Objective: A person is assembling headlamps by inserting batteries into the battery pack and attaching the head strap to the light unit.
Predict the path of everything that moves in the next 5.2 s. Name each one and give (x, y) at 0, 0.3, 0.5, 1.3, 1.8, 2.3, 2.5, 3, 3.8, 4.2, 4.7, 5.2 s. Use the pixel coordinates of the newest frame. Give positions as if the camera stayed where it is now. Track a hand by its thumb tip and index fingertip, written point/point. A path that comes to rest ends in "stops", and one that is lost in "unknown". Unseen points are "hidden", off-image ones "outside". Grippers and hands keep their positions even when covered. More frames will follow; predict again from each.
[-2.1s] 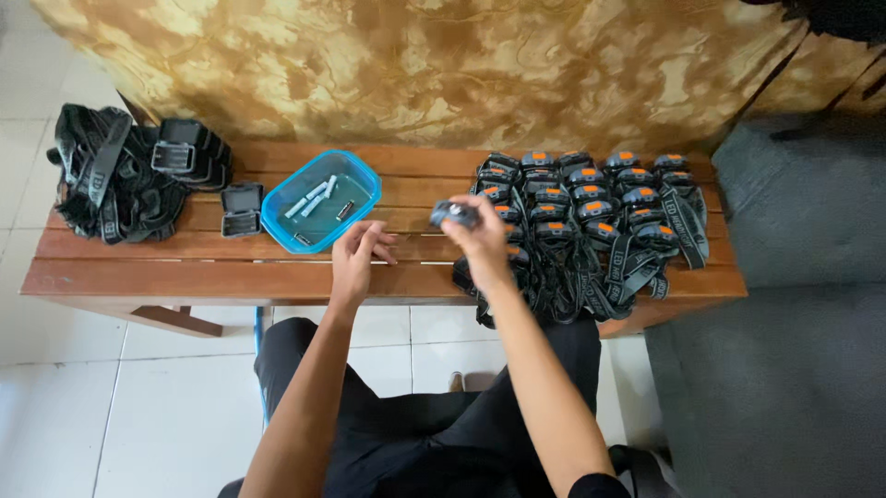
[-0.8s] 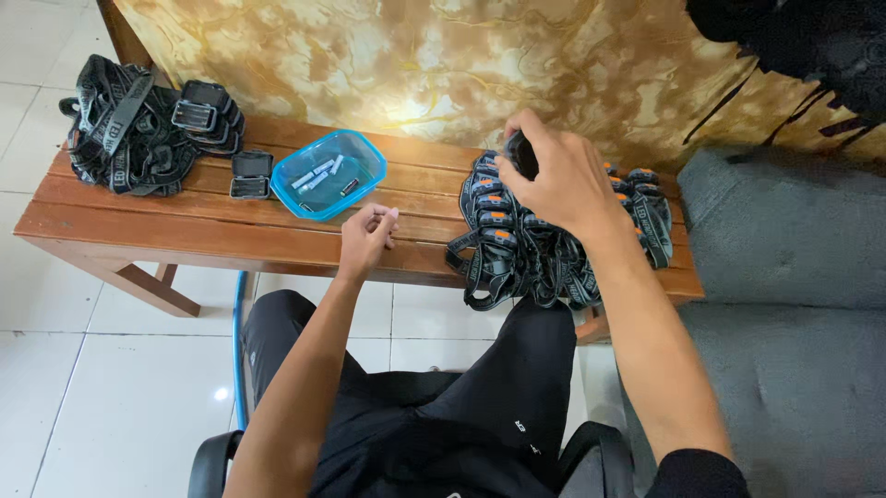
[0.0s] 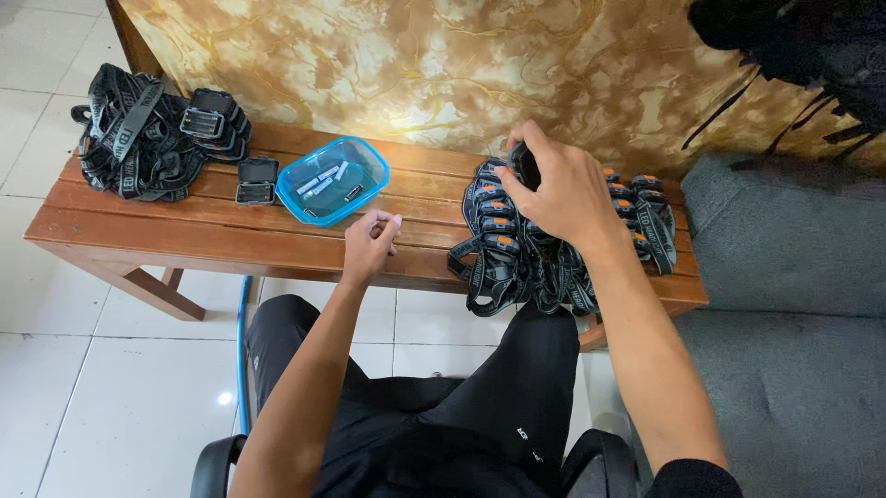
gray headlamp unit with orange button: (523, 165) (523, 165) (524, 166) (542, 172) (543, 179) (497, 219) (471, 250) (439, 287) (428, 285) (435, 291) (433, 288) (421, 239)
left hand: (399, 219)/(398, 223) (399, 219)/(398, 222) (398, 220)/(398, 222) (394, 223)/(397, 223) (393, 223)/(397, 223) (396, 221)/(398, 220) (430, 248)/(437, 232) (442, 289)/(441, 268) (430, 294)/(421, 274) (442, 307)/(430, 259) (433, 302)/(422, 260) (402, 293)/(393, 259)
right hand: (505, 173)/(513, 151) (505, 176)/(513, 151) (505, 175)/(513, 152) (530, 175)/(538, 154) (524, 182)/(531, 160) (472, 232)/(488, 201) (446, 266)/(468, 220) (449, 292)/(448, 257) (442, 301)/(438, 274) (438, 311)/(447, 263) (433, 310)/(447, 271) (419, 252)/(428, 224)

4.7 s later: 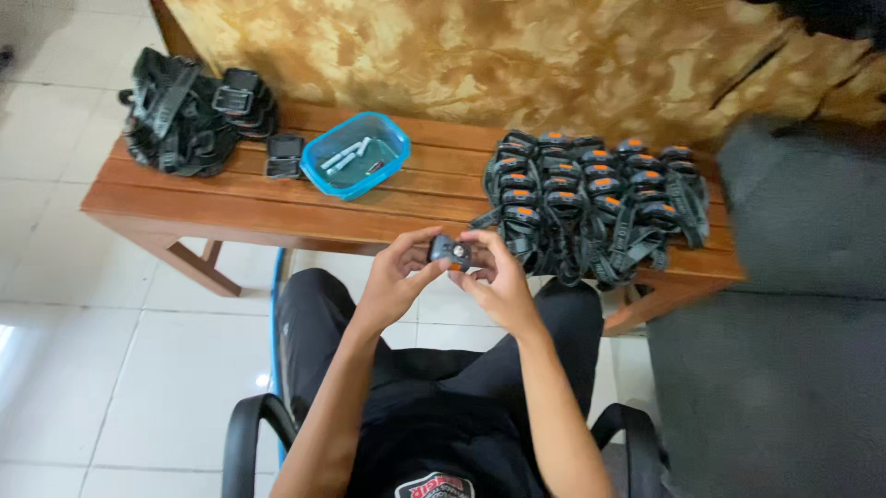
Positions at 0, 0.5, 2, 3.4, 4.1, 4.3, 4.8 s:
gray headlamp unit with orange button: (450, 253) (441, 212) (443, 217) (442, 222) (442, 217) stops
black head strap with gray lettering: hidden hidden hidden outside (412, 216) (433, 220) (443, 231)
left hand: (450, 267)/(439, 225) (421, 264)/(412, 231) (140, 138)/(142, 148) outside (421, 153)/(419, 180) (424, 188)/(424, 193) (423, 248)/(421, 212)
right hand: (450, 275)/(464, 237) (438, 224)/(447, 196) (445, 209)/(454, 206) (445, 213)/(454, 212) (416, 229)/(415, 184) (465, 209)/(450, 204) (504, 215)/(493, 202)

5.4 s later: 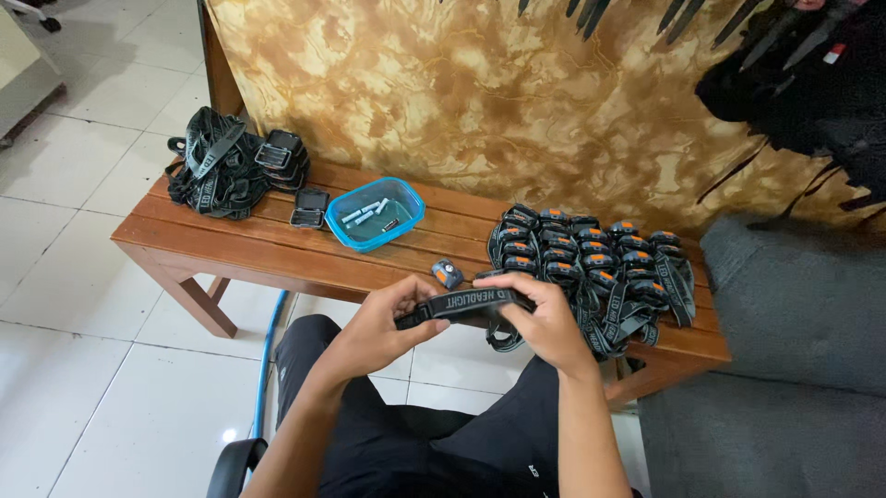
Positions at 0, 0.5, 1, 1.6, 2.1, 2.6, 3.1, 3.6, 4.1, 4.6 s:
black head strap with gray lettering: (464, 303) (449, 324) (446, 334) (456, 311) (452, 328) (440, 327) (439, 337) (470, 313) (469, 327) (462, 362)
left hand: (444, 325)/(442, 302) (457, 333)/(469, 304) (456, 343)/(467, 307) (443, 319)/(445, 294) (465, 338)/(471, 304) (451, 322)/(454, 293) (389, 315)/(386, 304) (401, 300)/(394, 300) (425, 323)/(418, 322) (440, 351)/(456, 341)
right hand: (499, 301)/(476, 281) (474, 314)/(481, 325) (473, 324)/(465, 327) (502, 302)/(505, 316) (469, 318)/(455, 313) (446, 324)/(447, 330) (460, 376)/(457, 364) (518, 321)/(535, 335) (512, 337)/(519, 335) (461, 369)/(464, 352)

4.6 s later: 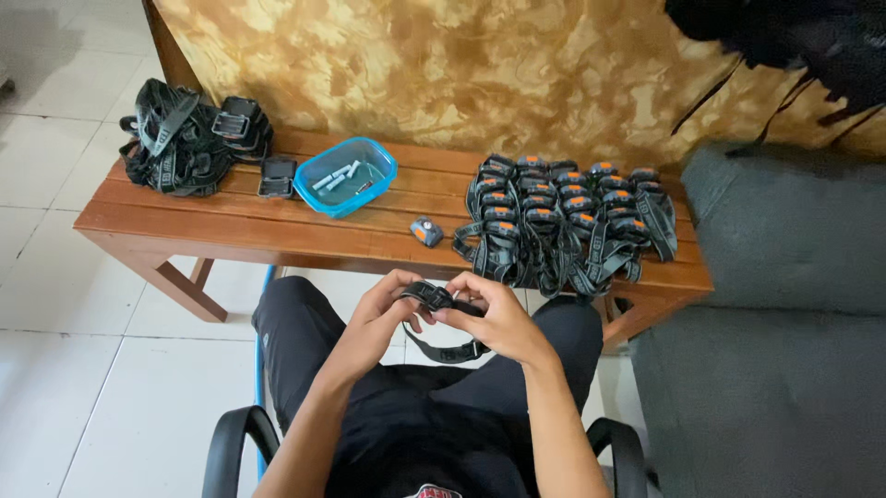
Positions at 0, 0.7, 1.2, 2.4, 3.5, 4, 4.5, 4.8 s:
black head strap with gray lettering: (440, 307) (423, 254) (427, 246) (421, 234) (433, 247) (442, 262) (464, 261) (471, 266)
left hand: (416, 298)/(432, 287) (436, 258)/(432, 232) (443, 248)/(446, 221) (391, 214)/(388, 205) (405, 237)/(408, 229) (414, 255)/(414, 238) (443, 244)/(423, 213) (418, 222)/(425, 219)
right hand: (440, 314)/(442, 298) (441, 238)/(436, 244) (447, 227)/(436, 228) (448, 249)/(449, 250) (443, 258)/(443, 255) (448, 259)/(441, 243) (457, 259)/(457, 247) (475, 254)/(470, 244)

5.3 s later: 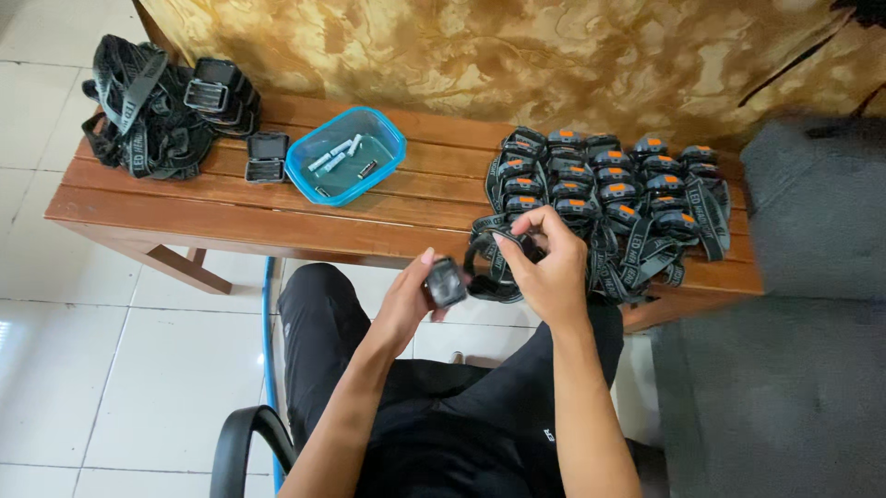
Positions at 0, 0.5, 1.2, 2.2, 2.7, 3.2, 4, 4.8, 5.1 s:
gray headlamp unit with orange button: (444, 282) (414, 266) (435, 292) (439, 294) (441, 292) (432, 284) (435, 283) stops
black head strap with gray lettering: (494, 270) (492, 283) (467, 328) (465, 353) (467, 366) (466, 354) (461, 342) stops
left hand: (430, 252)/(454, 267) (402, 241)/(418, 244) (460, 287)/(463, 263) (456, 300)/(462, 264) (462, 305)/(465, 263) (444, 297)/(445, 257) (445, 269)/(453, 269) (457, 291)/(458, 270) (441, 280)/(452, 267)
right hand: (503, 240)/(518, 233) (475, 276)/(472, 274) (494, 276)/(490, 288) (477, 293)/(482, 313) (478, 299)/(489, 315) (478, 296)/(472, 319) (473, 294)/(472, 302) (481, 295)/(480, 292) (481, 291)/(478, 293)

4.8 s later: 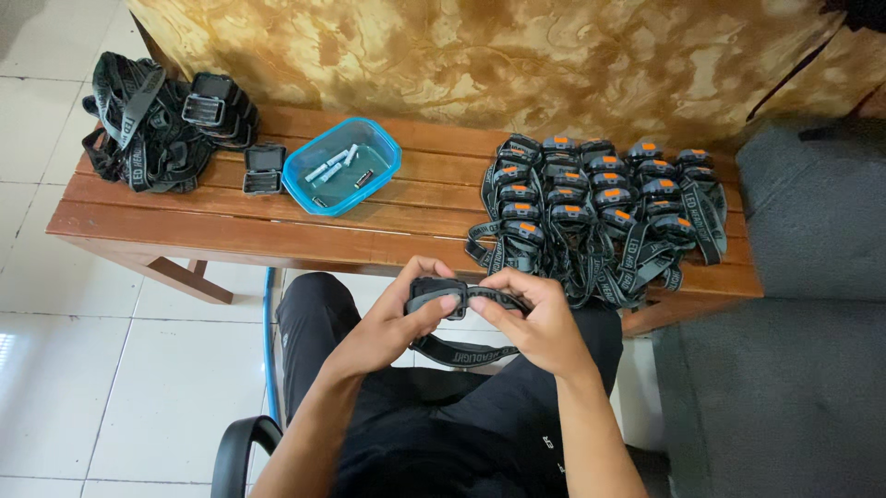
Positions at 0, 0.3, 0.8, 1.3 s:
gray headlamp unit with orange button: (439, 296) (434, 297) (449, 292) (488, 289)
left hand: (452, 300)/(453, 279) (435, 290)/(447, 276) (441, 288)/(456, 247) (453, 292)/(456, 278)
right hand: (476, 303)/(474, 301) (475, 300)/(473, 302) (469, 314)/(463, 271) (478, 301)/(470, 271)

